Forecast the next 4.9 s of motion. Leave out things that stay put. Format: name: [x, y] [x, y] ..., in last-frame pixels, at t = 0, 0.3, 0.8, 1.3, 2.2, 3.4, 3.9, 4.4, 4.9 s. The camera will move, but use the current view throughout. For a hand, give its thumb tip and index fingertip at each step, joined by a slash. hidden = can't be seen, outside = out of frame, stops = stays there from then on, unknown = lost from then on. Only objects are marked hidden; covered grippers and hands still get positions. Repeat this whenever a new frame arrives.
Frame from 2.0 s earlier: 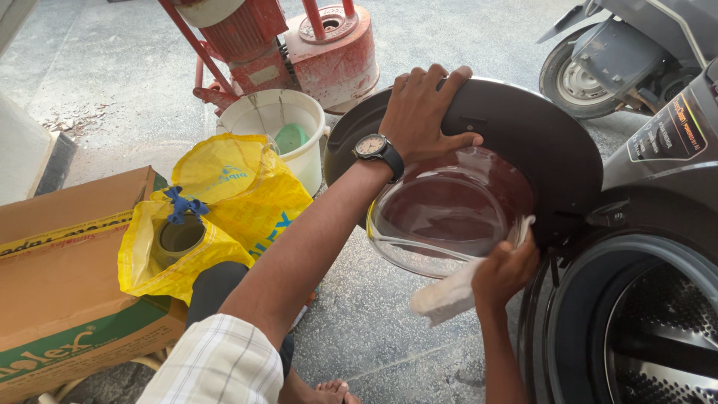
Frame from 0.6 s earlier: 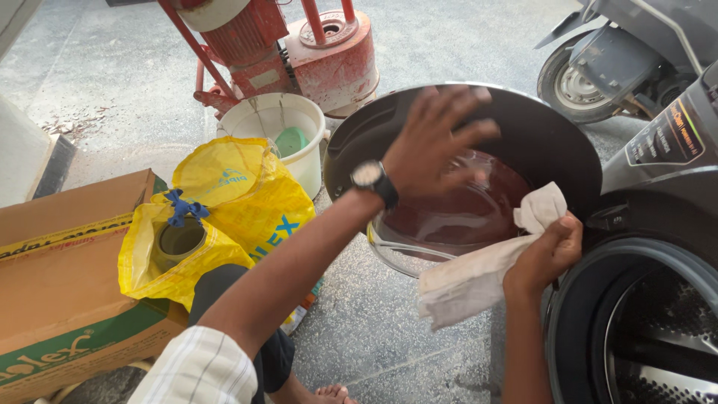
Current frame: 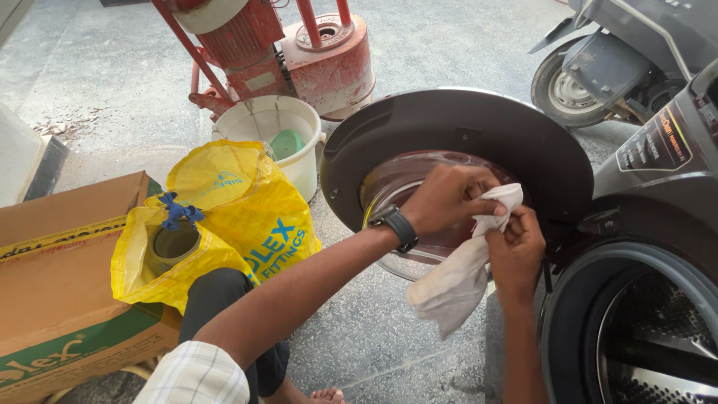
white cleaning cloth: [466, 269] [472, 270] [461, 264] [491, 261] [476, 252] [460, 242] [470, 247] [466, 239] [476, 279]
left hand: [504, 212]/[497, 192] [507, 212]/[486, 199] [515, 210]/[501, 195] [489, 211]/[488, 195] [465, 200]/[473, 185] [458, 151]/[464, 158] [471, 181]/[480, 162] [462, 153]/[452, 164] [516, 243]/[514, 229]
right hand: [490, 223]/[502, 204] [507, 228]/[507, 206] [481, 222]/[524, 215] [543, 221]/[540, 217] [564, 225]/[550, 225] [559, 225]/[571, 218] [573, 223]/[559, 216] [561, 229]/[544, 232] [535, 223]/[516, 211]

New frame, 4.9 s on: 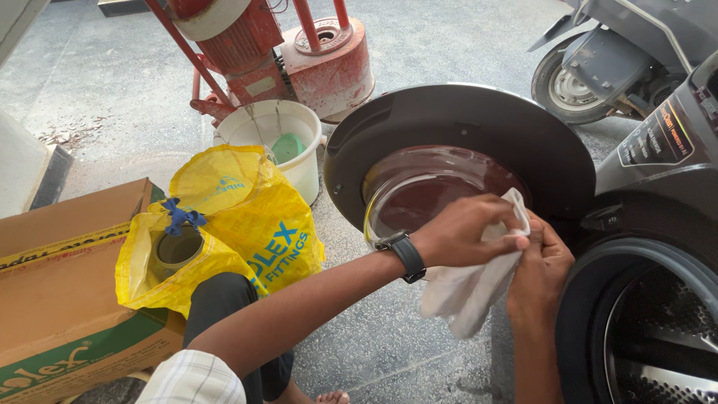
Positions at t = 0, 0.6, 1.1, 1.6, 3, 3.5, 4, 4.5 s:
white cleaning cloth: [477, 278] [479, 271] [464, 280] [473, 276] [460, 261] [500, 295] [509, 253] [488, 212]
left hand: [516, 241]/[514, 227] [496, 220]/[492, 209] [505, 206]/[489, 215] [501, 236]/[496, 219] [494, 216]/[483, 205] [492, 185]/[484, 108] [474, 164]/[460, 82] [473, 162]/[460, 82]
right hand: [535, 221]/[516, 209] [515, 229]/[516, 214] [501, 223]/[510, 223] [507, 227]/[512, 216] [497, 220]/[483, 205] [558, 231]/[568, 228] [523, 239]/[528, 209] [500, 221]/[485, 202]

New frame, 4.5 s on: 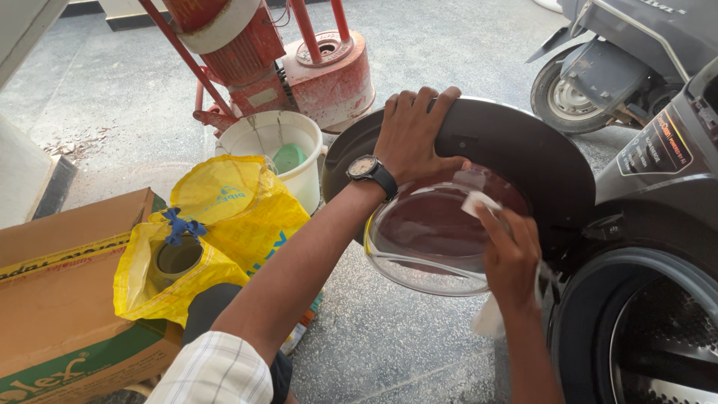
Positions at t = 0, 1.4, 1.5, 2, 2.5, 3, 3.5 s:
white cleaning cloth: [485, 219] [462, 317] [460, 319] [468, 304] [463, 301] [457, 299] [435, 294]
right hand: [497, 227]/[482, 208] [494, 260]/[501, 236] [489, 260]/[492, 240] [501, 242]/[511, 234] [500, 243]/[511, 237] [490, 244]/[495, 238] [457, 206]/[455, 193]

